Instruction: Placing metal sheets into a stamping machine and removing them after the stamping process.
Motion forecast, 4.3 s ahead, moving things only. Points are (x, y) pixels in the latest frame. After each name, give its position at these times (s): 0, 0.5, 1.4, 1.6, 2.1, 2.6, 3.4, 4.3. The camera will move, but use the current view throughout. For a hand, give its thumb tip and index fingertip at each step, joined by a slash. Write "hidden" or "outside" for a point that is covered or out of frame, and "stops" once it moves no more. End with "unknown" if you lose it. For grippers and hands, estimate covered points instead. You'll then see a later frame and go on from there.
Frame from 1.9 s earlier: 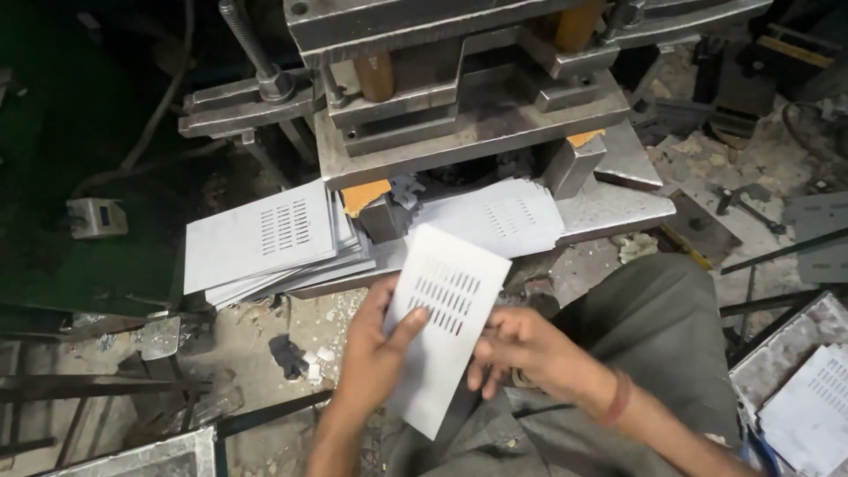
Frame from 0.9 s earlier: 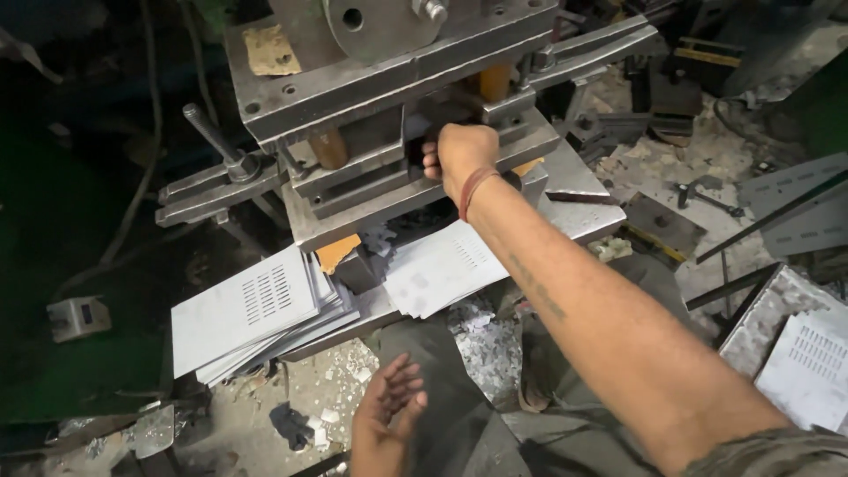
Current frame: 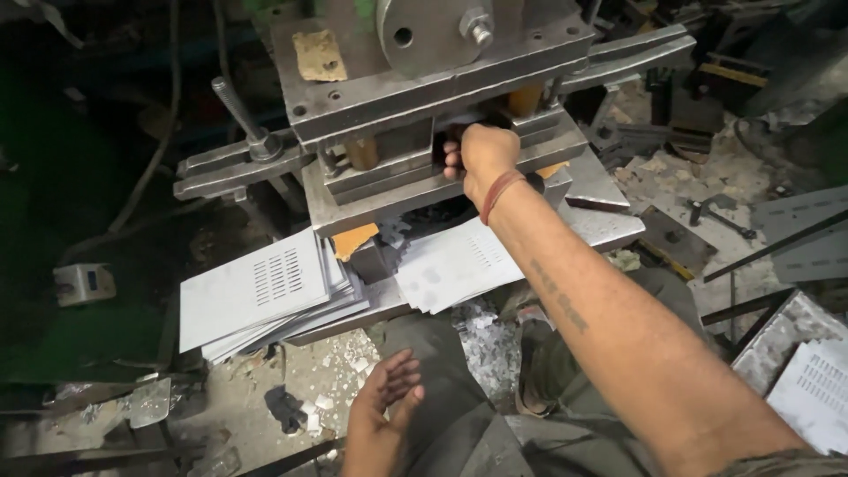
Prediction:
slotted metal sheet: (461, 121) (453, 156) (460, 266) (460, 266) (460, 266) (460, 266) (460, 266) hidden
slotted metal sheet: (254, 288) (264, 294) (340, 307) (407, 296) (451, 177) (454, 118) (450, 125) (488, 241)
slotted metal sheet: hidden hidden (253, 294) (253, 294) (253, 294) (253, 294) (249, 296) (238, 324)
left hand: (424, 396)/(412, 354) (280, 358)/(256, 262) (347, 382)/(292, 283) (418, 373)/(344, 283) (408, 379)/(366, 316) (418, 398)/(387, 338) (270, 350)/(248, 263) (280, 399)/(201, 306)
right hand: (474, 142)/(456, 135) (486, 154)/(474, 164) (417, 389)/(402, 366) (445, 327)/(434, 328) (499, 188)/(485, 187) (473, 138)/(458, 135) (459, 141)/(442, 148) (527, 260)/(511, 254)

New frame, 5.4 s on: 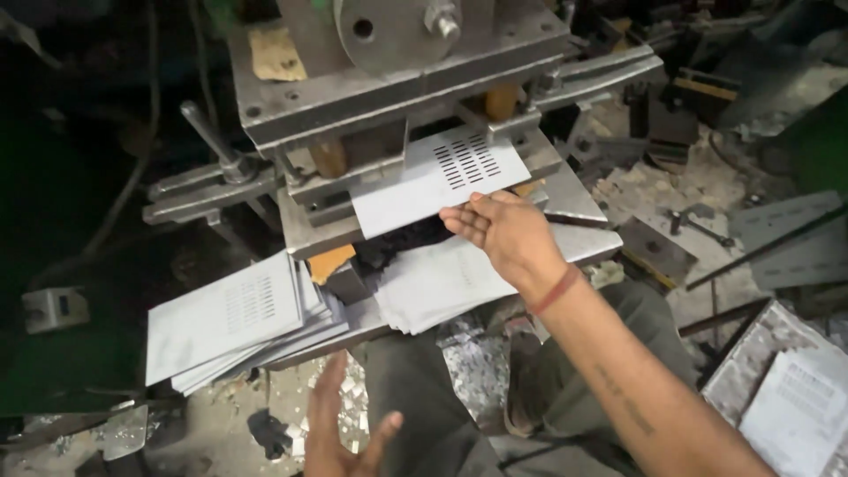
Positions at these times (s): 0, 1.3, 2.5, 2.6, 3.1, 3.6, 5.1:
slotted metal sheet: (440, 179) (418, 138) (424, 135) (419, 138) (421, 137) (429, 136) hidden
slotted metal sheet: (223, 318) (223, 318) (223, 318) (223, 318) (223, 318) (191, 339) (415, 268)
left hand: (396, 418)/(340, 359) (412, 445)/(380, 390) (426, 453)/(398, 395) (425, 452)/(397, 394) (422, 442)/(395, 386) (239, 369)/(204, 279) (321, 316)/(295, 268)
right hand: (477, 198)/(472, 204) (438, 159)/(419, 157) (442, 156)/(425, 154) (439, 159)/(422, 156) (440, 160)/(423, 159) (451, 149)/(428, 154) (484, 260)/(469, 260)

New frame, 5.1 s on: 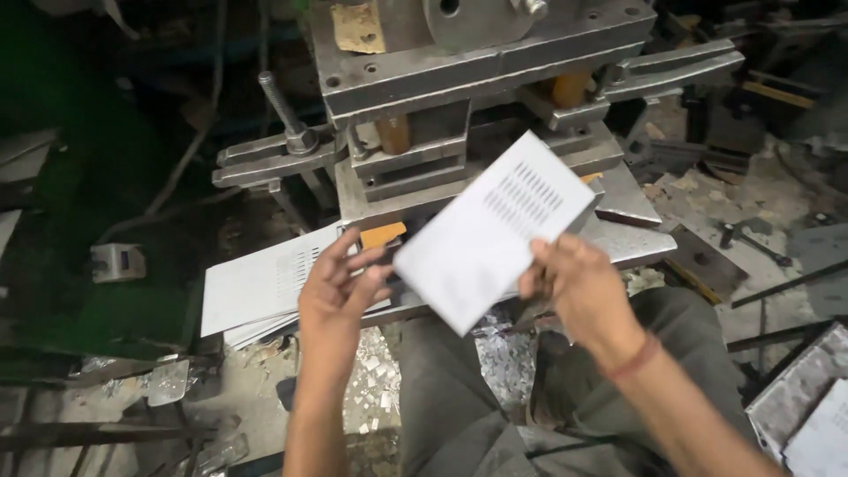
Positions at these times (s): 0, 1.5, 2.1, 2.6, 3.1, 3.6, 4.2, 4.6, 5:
slotted metal sheet: (493, 232) (485, 130) (483, 153) (501, 266) stops
slotted metal sheet: (268, 281) (268, 281) (274, 270) (421, 292) (483, 189) (493, 120) (489, 120) (494, 119) (489, 204)
slotted metal sheet: hidden hidden hidden (278, 274) (278, 274) (278, 274) (278, 274) (287, 275) (258, 258)
left hand: (378, 280)/(356, 233) (316, 296)/(305, 271) (263, 333)/(249, 244) (429, 366)/(375, 270) (427, 322)/(367, 247) (425, 359)/(382, 288) (379, 331)/(363, 281) (295, 324)/(285, 242) (277, 317)/(234, 221)
right hand: (538, 245)/(522, 244) (503, 147)/(487, 143) (511, 168)/(495, 175) (506, 325)/(504, 339) (531, 203)/(510, 199) (513, 142)/(502, 135) (501, 147)/(487, 140) (510, 138)/(489, 142) (532, 229)/(517, 229)

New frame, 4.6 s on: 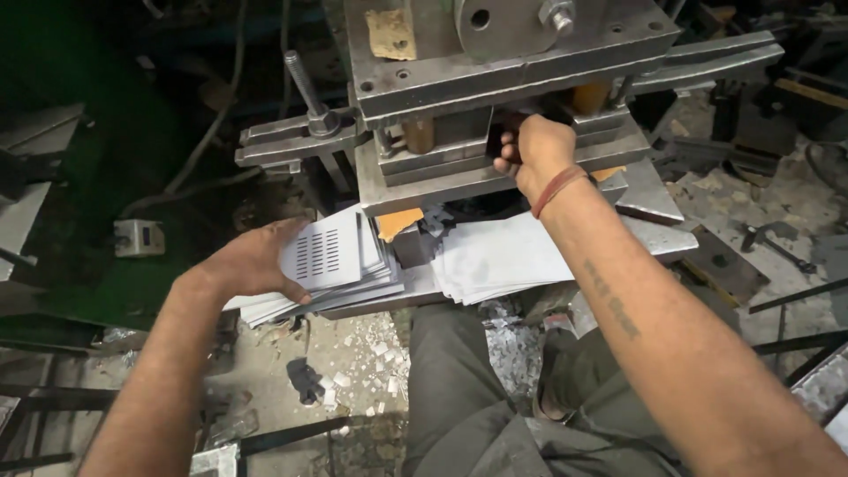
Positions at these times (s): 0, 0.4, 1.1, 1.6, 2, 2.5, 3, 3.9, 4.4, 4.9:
slotted metal sheet: (517, 109) (508, 196) (509, 236) (510, 262) (510, 262) (510, 262) (510, 262) (510, 262) (510, 262) hidden
slotted metal sheet: (302, 258) (276, 240) (507, 242) (519, 170) (523, 114) (513, 112) (517, 111) (515, 117) (523, 116) (514, 262)
slotted metal sheet: hidden (323, 254) (323, 254) (323, 254) (323, 254) (323, 254) (323, 254) (323, 254) (313, 267) (302, 241)
left hand: (309, 307)/(301, 226) (292, 299)/(253, 203) (446, 298)/(418, 232) unknown
right hand: (531, 129)/(510, 133) (551, 222)/(535, 222) (552, 256)/(535, 254) (555, 177)/(549, 190) (526, 141)/(513, 134) (528, 137)/(511, 131) (537, 136)/(524, 127) (526, 141)/(511, 134) (538, 132)/(520, 138) (544, 290)/(534, 299)

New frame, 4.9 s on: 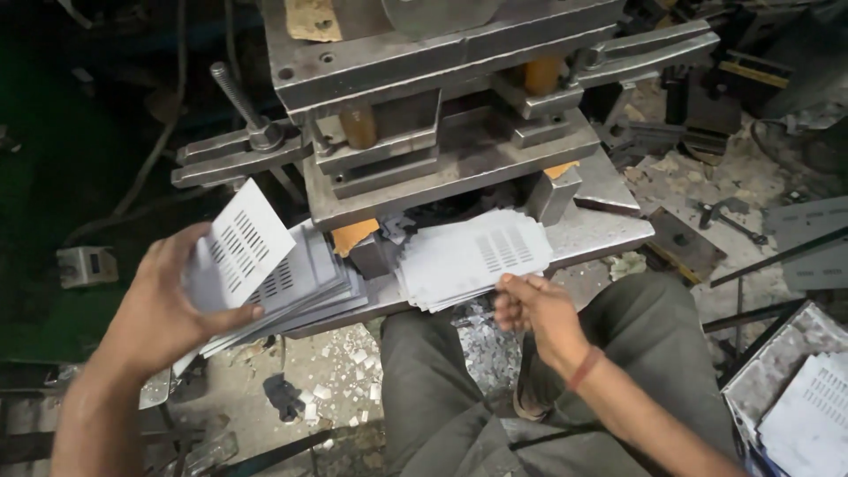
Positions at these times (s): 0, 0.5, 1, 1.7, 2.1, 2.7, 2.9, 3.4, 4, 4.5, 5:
slotted metal sheet: (236, 258) (422, 290) (474, 111) (459, 101) (459, 105) (451, 151) (476, 242) (453, 265) stops
slotted metal sheet: (289, 276) (289, 276) (289, 276) (289, 276) (289, 276) (254, 275) (256, 278) (302, 301) (518, 193) (484, 174) (465, 118)
left hand: (253, 320)/(206, 232) (449, 374)/(359, 269) (430, 376)/(366, 300) (412, 392)/(372, 323) (411, 392)/(378, 329) (257, 347)/(229, 243) (246, 351)/(234, 247) (323, 384)/(255, 272) (389, 379)/(340, 324) (429, 405)/(415, 357) (433, 410)/(419, 365)
right hand: (507, 280)/(498, 290) (453, 333)/(437, 326) (480, 135)/(470, 134) (472, 131)/(454, 126) (478, 137)/(464, 130) (493, 160)/(480, 170) (526, 262)/(506, 258) (442, 370)/(428, 354) (552, 232)/(542, 230) (532, 169)/(518, 167) (486, 132)/(480, 135)

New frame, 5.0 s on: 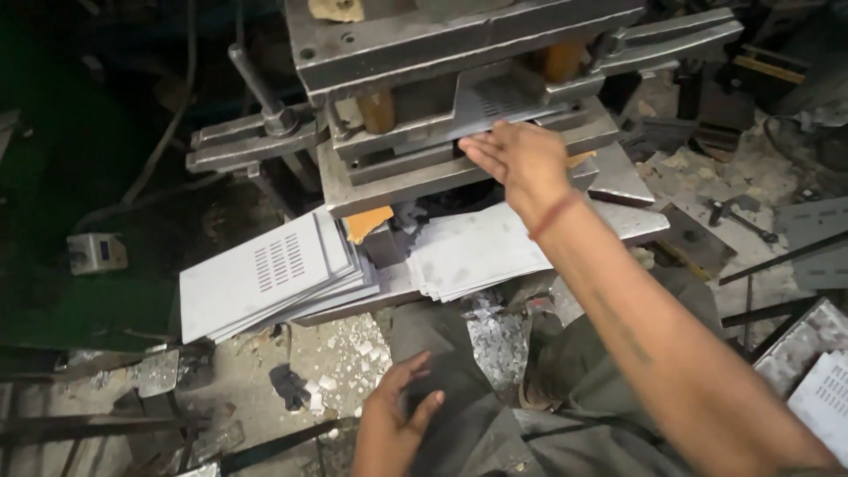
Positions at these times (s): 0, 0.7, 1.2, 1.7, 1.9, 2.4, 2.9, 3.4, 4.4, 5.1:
slotted metal sheet: (480, 111) (485, 86) (476, 90) (472, 102) (475, 102) (480, 107) (486, 250) (473, 251) (473, 251) hidden
slotted metal sheet: (256, 277) (256, 277) (256, 277) (257, 271) (261, 270) (269, 268) (277, 268) (263, 273) (447, 361) (492, 221)
stack of slotted metal sheets: (278, 294) (278, 294) (278, 294) (278, 294) (278, 294) (278, 294) (278, 294) (278, 294) (271, 279) (291, 278)
left hand: (441, 404)/(428, 358) (427, 410)/(416, 365) (435, 398)/(426, 356) (267, 328)/(247, 237) (271, 330)/(256, 236) (278, 321)/(258, 236) (278, 316)/(264, 238) (268, 326)/(255, 233) (225, 286)/(210, 287) (210, 306)/(166, 290)
right hand: (501, 125)/(494, 128) (502, 111)/(484, 108) (488, 121)/(471, 117) (491, 118)/(471, 125) (495, 117)/(474, 125) (487, 118)/(476, 135) (522, 265)/(516, 281) (473, 336)/(471, 346) (480, 371)/(466, 375) (556, 229)/(534, 222)

